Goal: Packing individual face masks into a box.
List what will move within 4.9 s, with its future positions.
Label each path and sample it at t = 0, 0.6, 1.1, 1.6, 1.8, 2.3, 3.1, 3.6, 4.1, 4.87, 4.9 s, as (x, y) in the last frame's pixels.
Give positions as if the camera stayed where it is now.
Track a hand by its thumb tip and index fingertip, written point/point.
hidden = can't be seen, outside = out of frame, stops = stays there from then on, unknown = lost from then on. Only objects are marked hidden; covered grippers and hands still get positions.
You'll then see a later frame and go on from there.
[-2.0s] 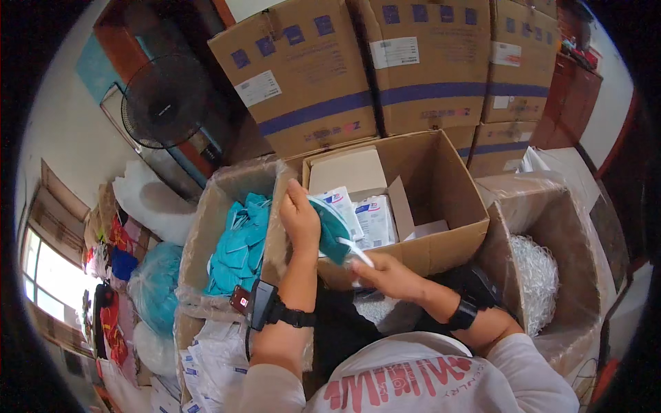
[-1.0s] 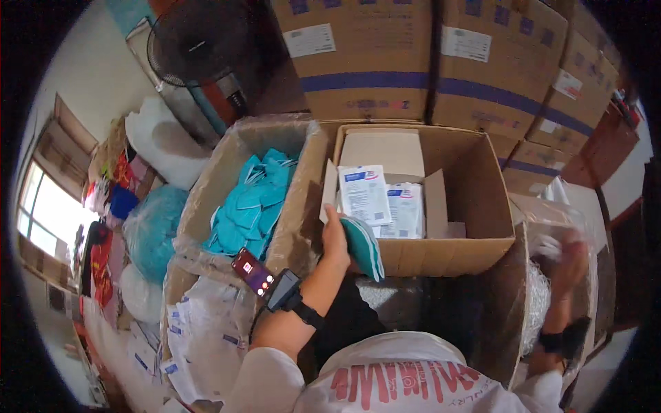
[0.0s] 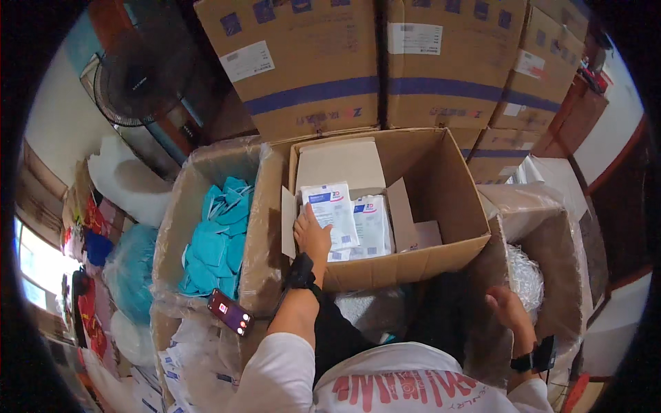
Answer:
white printed mask pouches: (330, 215) (329, 209) (378, 288) (377, 371) (394, 382) (366, 379) (352, 350) (375, 377) (375, 366) (380, 377) (376, 376)
pair of teal face masks: hidden hidden hidden hidden hidden hidden (347, 293) (357, 306) (429, 237) (416, 358) (413, 357)
left hand: (327, 226)/(305, 207) (299, 206)/(302, 197) (332, 245)/(324, 225) (355, 256)/(354, 248) (385, 293)/(385, 284) (376, 332)/(366, 330) (320, 269)/(321, 270) (328, 283)/(328, 280) (316, 287)/(317, 283) (348, 306)/(352, 301) (350, 305)/(354, 300)
right hand: (490, 299)/(490, 293) (399, 249)/(391, 241) (399, 253)/(387, 248) (422, 284)/(426, 247) (403, 293)/(396, 271) (385, 337)/(392, 326) (400, 366)/(404, 355) (379, 317)/(379, 311) (479, 220)/(470, 220) (372, 332)/(371, 322) (370, 332)/(371, 322)

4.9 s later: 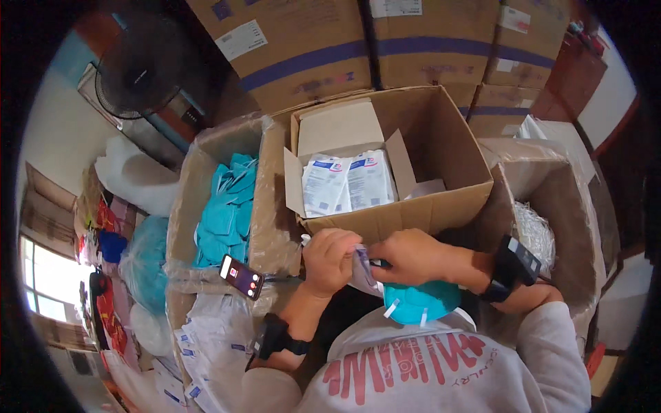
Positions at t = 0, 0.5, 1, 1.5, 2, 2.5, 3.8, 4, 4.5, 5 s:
white printed mask pouches: (362, 271) (231, 298) (221, 323) hidden hidden hidden hidden hidden hidden hidden
pair of teal face masks: (421, 299) (479, 135) (441, 166) (389, 216) (395, 222) (385, 236) (375, 264) (355, 253) (310, 249) (330, 323)
left hand: (351, 242)/(355, 237) (196, 289)/(190, 281) (223, 346)/(221, 346) (364, 220)/(371, 212) (355, 229)/(362, 224) (372, 240)/(370, 226) (386, 206)/(379, 207) (353, 191)/(353, 202) (311, 184)/(314, 201) (376, 303)/(367, 296)
right hand: (375, 272)/(375, 263) (506, 148)/(492, 153) (472, 174)/(467, 175) (455, 199)/(440, 196) (439, 208)/(433, 194) (414, 239)/(415, 232) (374, 250)/(383, 243) (390, 262)/(385, 261) (422, 246)/(424, 260) (398, 254)/(393, 253)

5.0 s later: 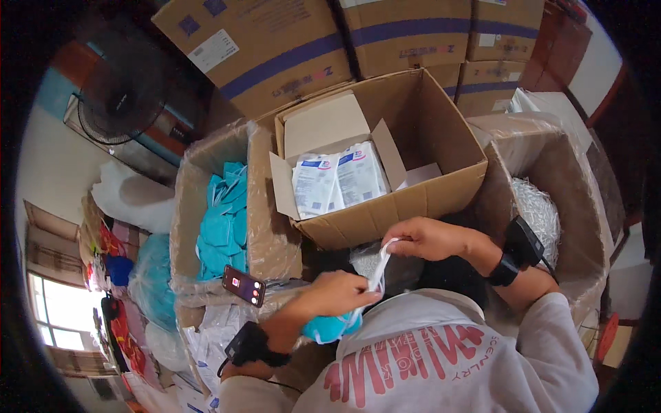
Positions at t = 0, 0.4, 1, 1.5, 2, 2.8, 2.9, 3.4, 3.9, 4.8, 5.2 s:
pair of teal face masks: (332, 324) (359, 288) (325, 302) (344, 316) (358, 319) (340, 323) (346, 328) (342, 330) (358, 326) (348, 336) (344, 311)
left hand: (377, 300)/(368, 293) (346, 246)/(359, 238) (330, 254)/(336, 252) (352, 265)/(367, 265) (383, 279)/(384, 276) (398, 328)/(393, 322) (405, 336)/(402, 328) (395, 326)/(391, 326) (379, 275)/(380, 283) (386, 307)/(379, 301) (398, 332)/(392, 326)
right hand: (392, 249)/(388, 248) (376, 269)/(380, 268) (409, 258)/(399, 250) (388, 252)/(380, 249) (378, 253)/(373, 250) (422, 326)/(424, 320) (442, 326)/(439, 322) (509, 301)/(507, 304) (392, 260)/(395, 272) (389, 300)/(392, 310) (443, 311)/(451, 313)

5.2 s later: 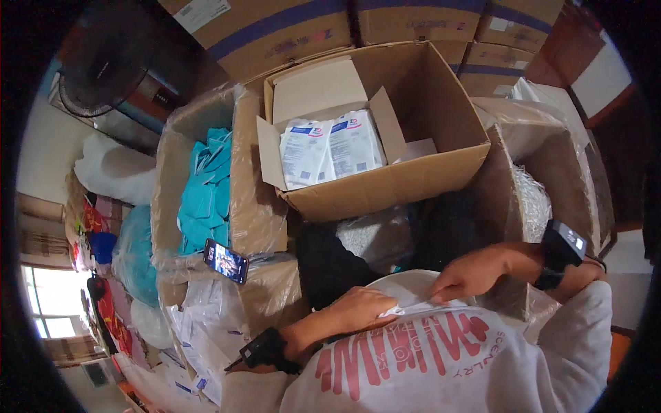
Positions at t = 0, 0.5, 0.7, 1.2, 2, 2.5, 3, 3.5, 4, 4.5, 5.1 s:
pair of teal face masks: (335, 294) (331, 259) (332, 223) (297, 194) (339, 306) (333, 299) (322, 335) (321, 292) (325, 277) (316, 264) (289, 203)
white elastic straps: hidden hidden hidden hidden hidden hidden hidden hidden (354, 240) (336, 253) (326, 279)
left hand: (391, 317)/(384, 309) (294, 176)/(313, 194) (276, 158)/(295, 171) (229, 161)/(251, 166) (356, 249)/(361, 253) (356, 271)/(353, 268) (348, 305)/(345, 299) (339, 228)/(337, 234) (307, 216)/(324, 223) (324, 198)/(328, 198) (240, 155)/(262, 162)
right hand: (440, 299)/(447, 301) (399, 204)/(392, 224) (369, 215)/(354, 250) (378, 254)/(379, 269) (369, 243)/(369, 241) (371, 275)/(375, 272) (464, 269)/(463, 275) (382, 231)/(375, 229) (374, 230)/(364, 229) (348, 275)/(347, 269) (315, 296)/(324, 287)

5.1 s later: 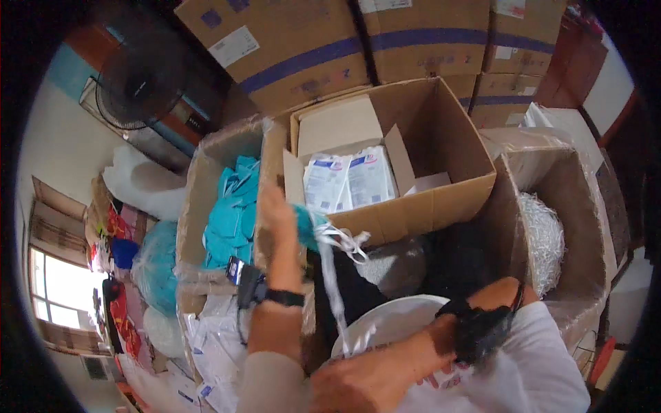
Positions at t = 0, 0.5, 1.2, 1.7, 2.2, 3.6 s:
pair of teal face masks: (309, 227) (328, 239) (307, 224) (316, 232) (324, 218) (214, 189)
white elastic straps: (333, 284) (361, 269) (353, 241) (358, 234) (305, 277) (575, 209)
left hand: (268, 182)/(286, 190) (275, 188)/(300, 202) (249, 185)/(271, 194) (263, 192)/(285, 204) (276, 178)/(296, 191) (194, 168)/(190, 172)
right hand: (322, 296)/(331, 291) (347, 228)/(342, 233) (352, 207)/(344, 222) (351, 251)/(356, 239) (294, 280)/(296, 299) (577, 209)/(569, 218)

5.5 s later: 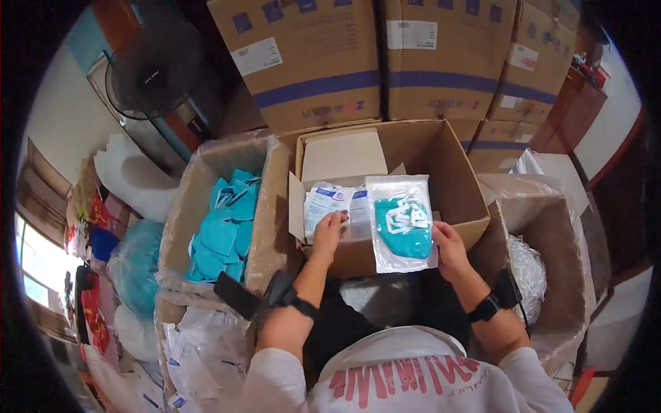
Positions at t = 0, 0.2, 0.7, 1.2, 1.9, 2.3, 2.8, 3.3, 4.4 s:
clear pouch with teal mask: (401, 223) (411, 237) (426, 232) (357, 213) (363, 274) (351, 310) (350, 325) (341, 277) (362, 286)
sealed teal mask pouches: (326, 206) (327, 207) (305, 186) (309, 211) (353, 214) stops
left hand: (346, 218)/(347, 215) (344, 227)/(331, 211) (302, 209)/(300, 208) (320, 247)/(321, 231) (358, 244)/(361, 235) (378, 283)/(372, 280) (369, 286)/(370, 292) (322, 237)/(323, 236) (345, 265)/(345, 261)
right hand: (432, 227)/(426, 225) (443, 241)/(437, 240) (459, 237)/(453, 236) (397, 211)/(391, 210) (409, 245)/(409, 216) (394, 290)/(396, 285) (389, 331)/(395, 323) (396, 293)/(392, 285) (358, 289)/(361, 280)

